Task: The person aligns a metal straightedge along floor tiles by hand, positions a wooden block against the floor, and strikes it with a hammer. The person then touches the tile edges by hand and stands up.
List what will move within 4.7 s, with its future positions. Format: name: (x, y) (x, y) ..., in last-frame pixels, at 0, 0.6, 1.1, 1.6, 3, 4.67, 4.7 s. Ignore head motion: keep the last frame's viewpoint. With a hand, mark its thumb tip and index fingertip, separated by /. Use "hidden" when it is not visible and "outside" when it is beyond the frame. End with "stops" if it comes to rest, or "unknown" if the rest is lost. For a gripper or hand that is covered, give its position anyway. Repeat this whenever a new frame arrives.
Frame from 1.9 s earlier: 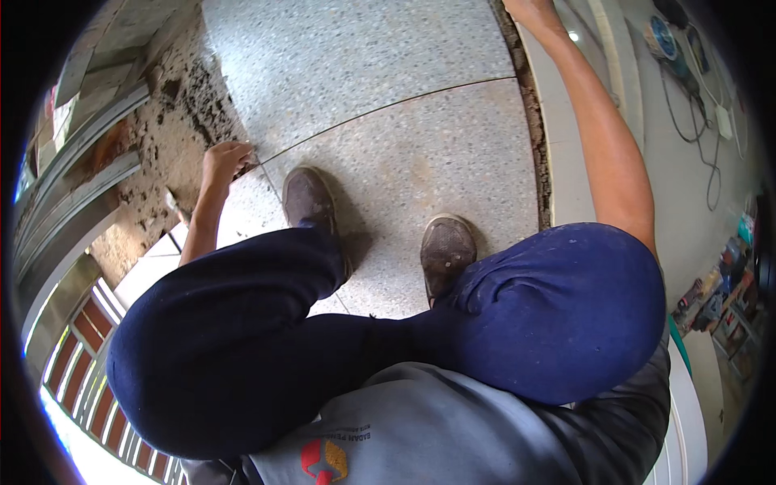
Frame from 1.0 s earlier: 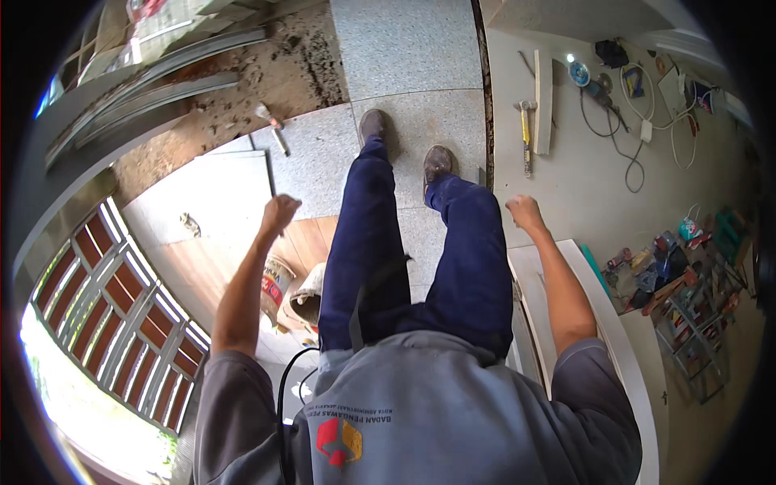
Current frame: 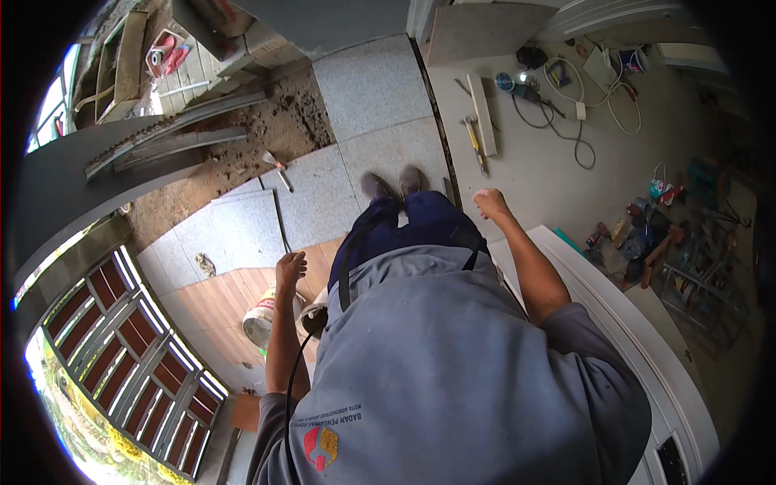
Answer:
left hand: (302, 250)/(304, 255) (316, 256)/(318, 259) (329, 264)/(330, 267) (328, 252)/(326, 259) (308, 250)/(309, 254) (346, 270)/(347, 275) (346, 270)/(348, 276)
right hand: (474, 197)/(473, 202) (484, 199)/(484, 205) (485, 180)/(492, 187) (487, 185)/(489, 186) (464, 198)/(465, 201) (485, 180)/(488, 183) (485, 180)/(487, 183)

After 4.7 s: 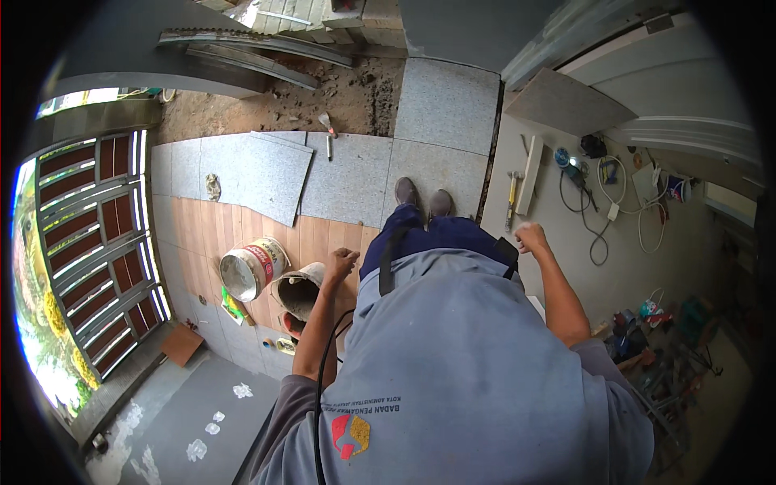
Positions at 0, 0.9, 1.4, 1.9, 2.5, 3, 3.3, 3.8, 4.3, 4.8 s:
right hand: (516, 231)/(516, 235) (526, 232)/(522, 226) (526, 221)/(526, 224) (524, 215)/(525, 217) (522, 212)/(524, 214) (523, 219)/(524, 222) (522, 225)/(521, 226) (517, 228)/(516, 230) stops

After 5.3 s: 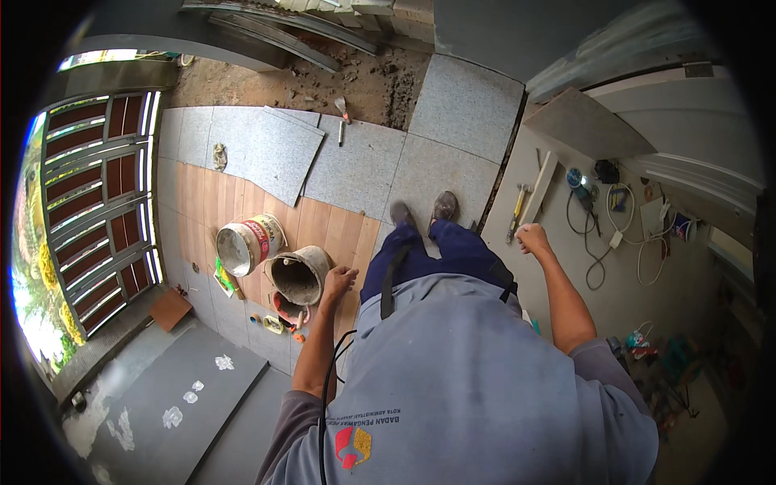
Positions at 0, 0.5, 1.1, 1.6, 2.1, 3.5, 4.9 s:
left hand: (357, 269)/(355, 275) (354, 271)/(354, 277) (343, 276)/(345, 280) (330, 291)/(331, 294) (326, 289)/(328, 292) (320, 296)/(322, 298) (322, 297)/(323, 299)
right hand: (517, 233)/(518, 236) (512, 227)/(513, 231) (498, 240)/(498, 244) (480, 254)/(480, 257) (474, 270)/(473, 271) (465, 279)/(463, 281) (466, 280)/(467, 279)

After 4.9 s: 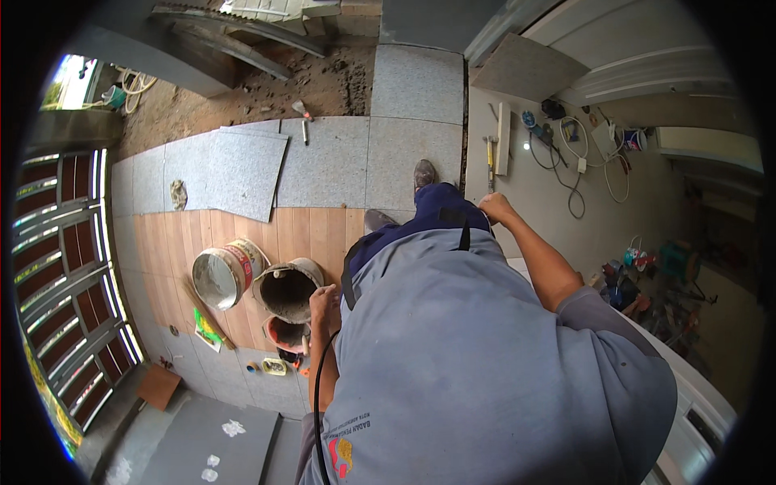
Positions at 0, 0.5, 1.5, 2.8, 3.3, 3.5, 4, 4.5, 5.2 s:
pale wooden block: (503, 138) (503, 138) (503, 138) (484, 118) (393, 149) (387, 158) (381, 154) (376, 110) (379, 100)
left hand: (334, 283)/(335, 287) (324, 283)/(324, 287) (362, 242)/(362, 251) (404, 225)/(406, 231) (395, 225)/(397, 231) (397, 221)/(398, 226) (391, 216)/(392, 222) (393, 211)/(394, 218) (391, 208)/(391, 214)
right hand: (479, 210)/(478, 210) (475, 218)/(473, 213) (496, 160)/(497, 166) (482, 120)/(493, 120) (389, 152)/(400, 148) (382, 161)/(394, 157) (378, 163)/(387, 163) (372, 146)/(386, 150) (376, 116)/(383, 121)

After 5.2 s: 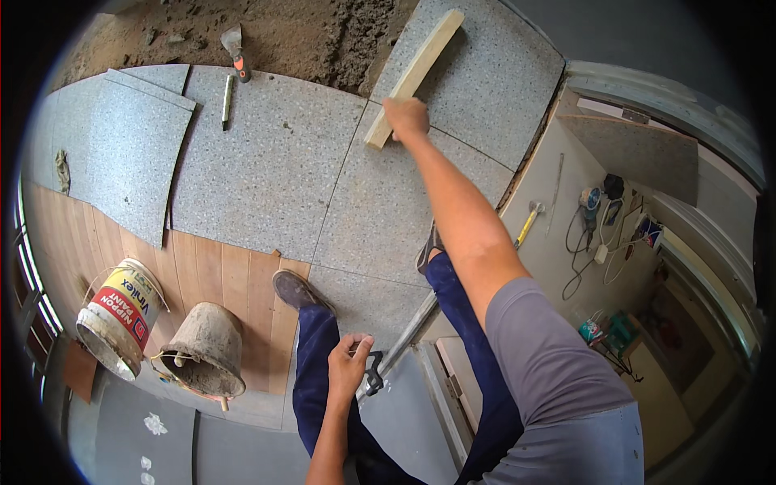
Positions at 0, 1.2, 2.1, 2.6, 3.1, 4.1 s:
pale wooden block: (412, 75) (504, 108) (493, 119) stops
left hand: (370, 340)/(367, 341) (376, 335)/(374, 338) (363, 344)/(362, 344) (247, 413)/(252, 407) (264, 454)/(271, 453) (295, 474)/(301, 470)
right hand: (389, 101)/(397, 112) (485, 129)/(493, 136) (487, 197)/(498, 194) (519, 379)/(524, 375) (507, 364)/(508, 360) (520, 358)/(522, 350)

